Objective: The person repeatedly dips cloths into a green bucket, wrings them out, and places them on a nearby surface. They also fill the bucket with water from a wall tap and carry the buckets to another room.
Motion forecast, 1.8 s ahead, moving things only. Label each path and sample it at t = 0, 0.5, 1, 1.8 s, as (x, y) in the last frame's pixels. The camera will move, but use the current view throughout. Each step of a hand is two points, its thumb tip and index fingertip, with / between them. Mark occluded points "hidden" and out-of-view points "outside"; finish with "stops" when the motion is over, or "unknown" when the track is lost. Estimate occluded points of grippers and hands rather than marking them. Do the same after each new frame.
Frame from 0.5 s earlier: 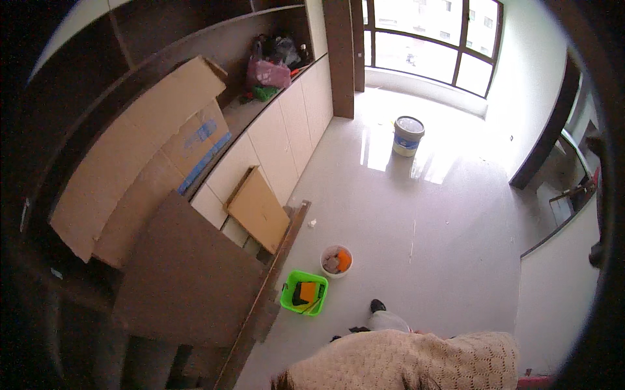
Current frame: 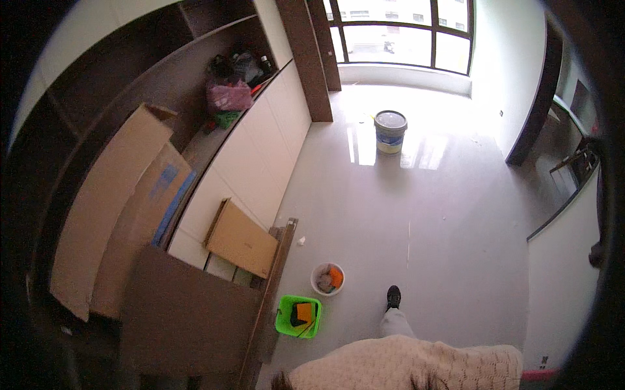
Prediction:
left hand: (303, 318)/(299, 313) (336, 243)/(331, 246) (331, 188)/(331, 194) (299, 170)/(300, 176)
right hand: (409, 328)/(419, 324) (434, 243)/(438, 244) (408, 184)/(411, 188) (334, 96)/(333, 95)

